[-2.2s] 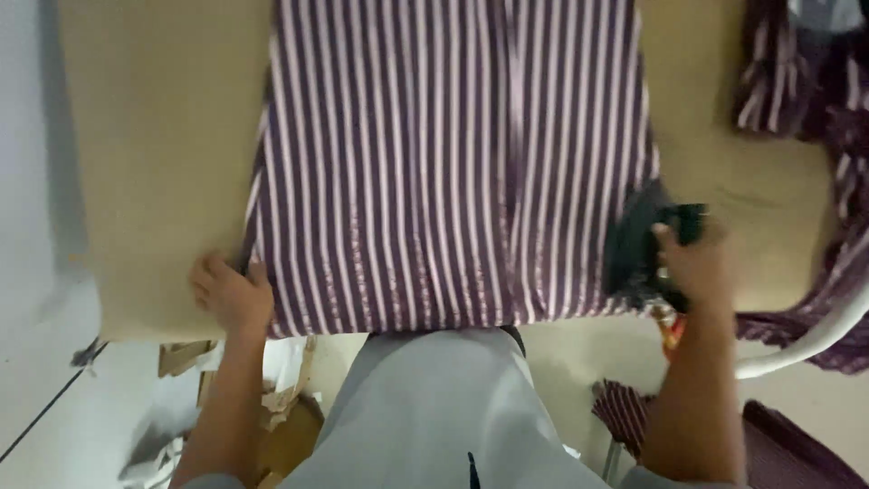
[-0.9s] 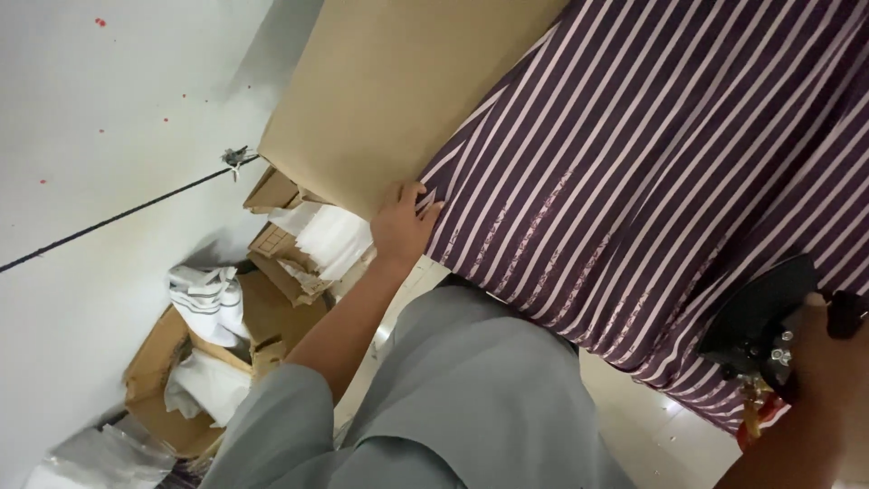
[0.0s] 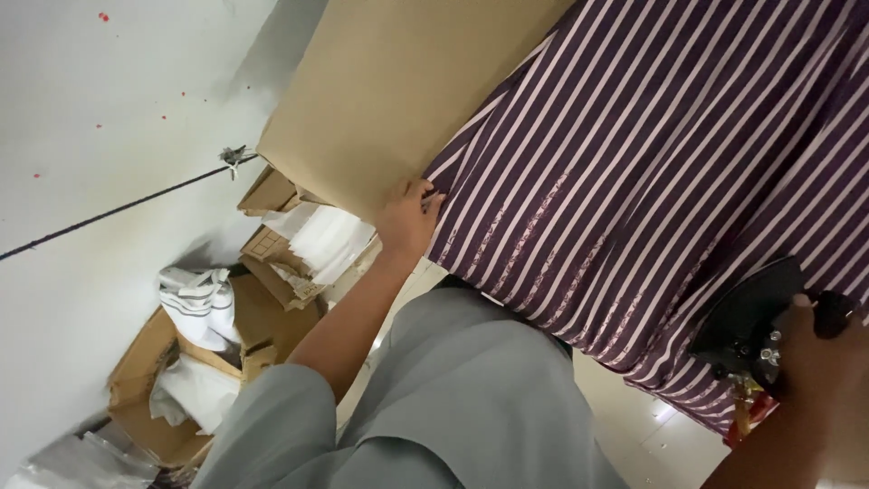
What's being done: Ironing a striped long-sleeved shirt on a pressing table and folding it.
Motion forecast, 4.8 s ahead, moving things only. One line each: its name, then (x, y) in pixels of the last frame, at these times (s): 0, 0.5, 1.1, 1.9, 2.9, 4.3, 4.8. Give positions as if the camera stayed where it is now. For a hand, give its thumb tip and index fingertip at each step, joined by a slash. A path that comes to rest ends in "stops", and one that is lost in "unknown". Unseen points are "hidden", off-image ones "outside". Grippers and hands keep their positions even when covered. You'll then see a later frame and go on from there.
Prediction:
purple and white striped shirt: (652, 177) (656, 180) (654, 183) (656, 174) (616, 181) (624, 180) (616, 177)
left hand: (440, 195)/(432, 191) (432, 178)/(430, 182) (461, 176)/(448, 172) (406, 145)/(404, 151) (390, 237)/(386, 236) (370, 210)/(362, 206) (371, 213)/(369, 213)
right hand: (802, 299)/(833, 309) (799, 302)/(811, 321) (797, 306)/(810, 328) (795, 305)/(822, 319) (808, 298)/(824, 317) unknown

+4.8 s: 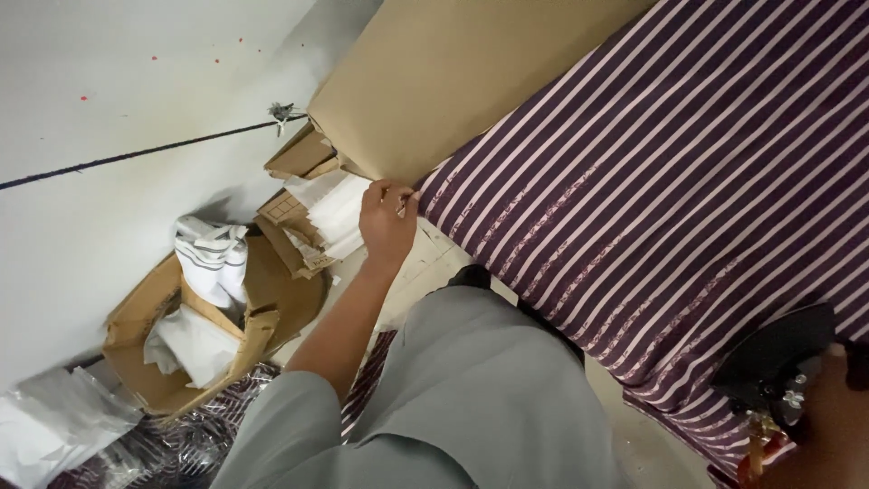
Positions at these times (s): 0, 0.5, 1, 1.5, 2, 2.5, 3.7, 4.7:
purple and white striped shirt: (672, 197) (676, 194) (692, 201) (714, 204) (751, 179) (791, 153) (757, 147) (741, 149)
black steam iron with hose: (781, 364) (785, 366) (789, 367) (825, 384) (734, 286) (657, 101) outside outside
left hand: (412, 193)/(410, 193) (417, 191)/(415, 187) (412, 182)/(410, 184) (418, 182)/(413, 197) (417, 180)/(420, 188) (425, 172)/(418, 185) (417, 176)/(410, 190) (409, 182)/(407, 199)

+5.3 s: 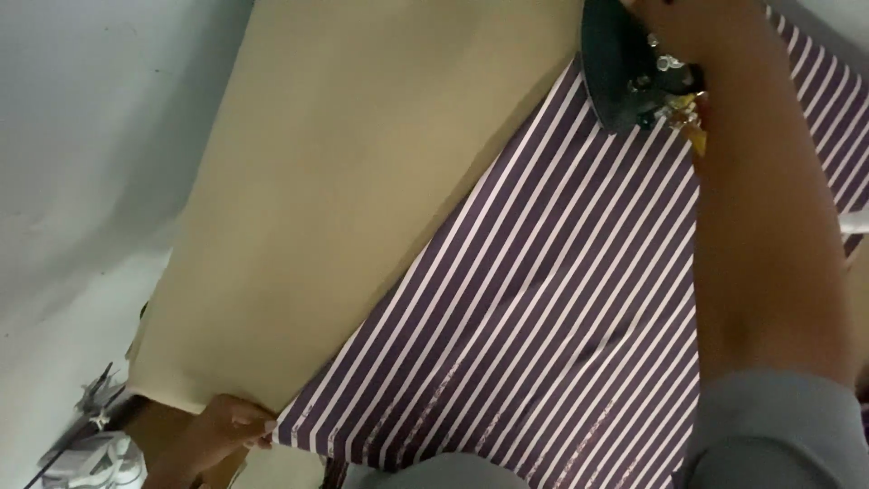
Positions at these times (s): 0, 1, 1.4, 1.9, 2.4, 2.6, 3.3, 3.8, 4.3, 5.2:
purple and white striped shirt: (570, 278) (527, 388) (511, 394) (549, 360) (595, 366) (582, 324) (567, 272) (581, 303) (612, 341) outside
black steam iron with hose: (631, 65) (392, 339) (332, 398) (342, 421) (633, 464) outside (813, 454) (845, 466) stops
left hand: (276, 424)/(281, 431) (268, 441)/(273, 436) (249, 437)/(244, 430) (260, 436)/(260, 424) (336, 414)/(329, 405) (330, 414)/(328, 401) (290, 430)/(266, 421) (294, 440)/(287, 427) outside/(380, 458) (413, 445)/(457, 396)
right hand: (634, 2)/outside (347, 385)/(375, 345) (276, 468)/(288, 411) outside/(304, 454) outside outside outside outside outside outside

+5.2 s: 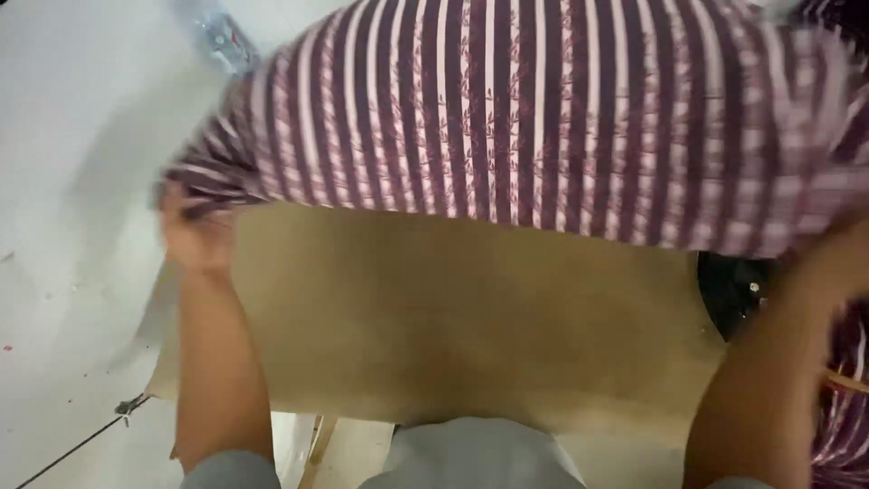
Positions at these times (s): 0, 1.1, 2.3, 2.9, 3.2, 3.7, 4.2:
purple and white striped shirt: (509, 122) (449, 211) (455, 238) (454, 240) (450, 241) (455, 246) (458, 247)
left hand: (180, 180)/(193, 161) (232, 332)/(233, 337) (212, 373)/(207, 379) (221, 382)/(215, 367) (210, 392)/(208, 370) (191, 389)/(194, 380) (200, 403)/(185, 393)
right hand: (852, 218)/(844, 222) (689, 345)/(694, 345) (735, 392)/(740, 385) (725, 391)/(719, 381) (717, 379)/(724, 376) (713, 381)/(713, 375) (729, 391)/(725, 383)

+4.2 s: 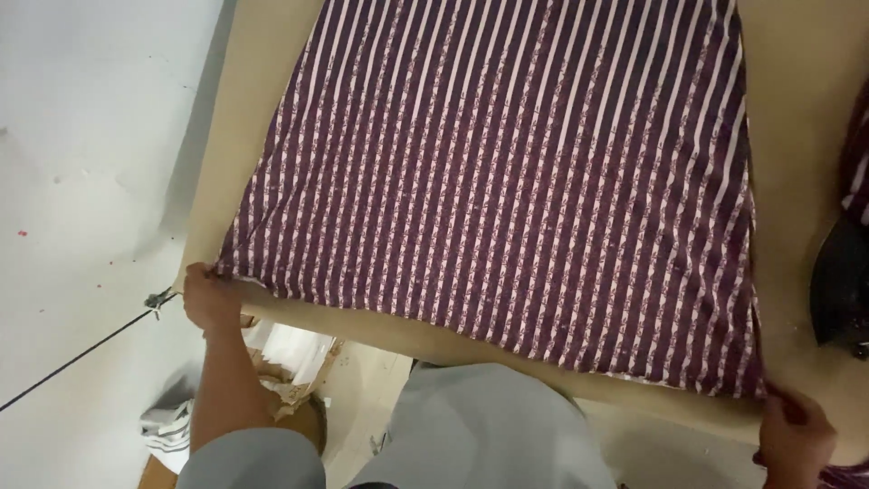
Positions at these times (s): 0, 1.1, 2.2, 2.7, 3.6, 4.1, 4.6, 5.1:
purple and white striped shirt: (509, 177) (504, 184) (505, 172) (512, 156) (515, 147) (514, 158) (506, 147) (489, 157)
left hand: (223, 283)/(210, 271) (231, 278)/(213, 270) (233, 274)/(216, 261) (219, 271)/(224, 270) (250, 241)/(236, 251) (245, 261)/(245, 287) (235, 271)/(220, 281) (235, 244)/(208, 245)
right hand: (775, 403)/(773, 392) (764, 406)/(763, 393) (765, 436)/(751, 413) (765, 424)/(755, 406) (749, 385)/(754, 381) (752, 402)/(759, 397) (739, 407)/(738, 409) (853, 249)/outside

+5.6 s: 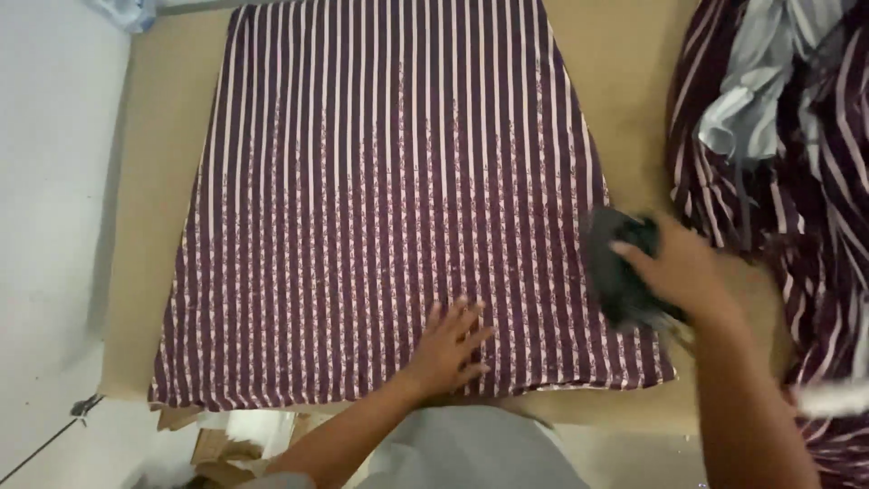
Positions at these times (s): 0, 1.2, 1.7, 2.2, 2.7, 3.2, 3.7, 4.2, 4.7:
purple and white striped shirt: (394, 211) (397, 202) (393, 236) (385, 242) (381, 257) (387, 272) (395, 254) (406, 228) (402, 240)
black steam iron with hose: (627, 269) (586, 134) (639, 291) (664, 366) (656, 361) (551, 399) (548, 368) (614, 257) hidden
left hand: (490, 365)/(497, 324) (501, 374)/(499, 319) (500, 414)/(517, 369) (492, 422)/(514, 377) (465, 415)/(468, 369) (375, 397)/(362, 374) (370, 401)/(345, 359) (414, 355)/(382, 318) (414, 345)/(381, 311)
right hand: (615, 245)/(636, 217) (570, 110)/(593, 84) (619, 267)/(650, 235) (659, 346)/(686, 325) (649, 338)/(677, 331) (536, 380)/(563, 368) (528, 356)/(553, 343) (603, 224)/(632, 241) unknown

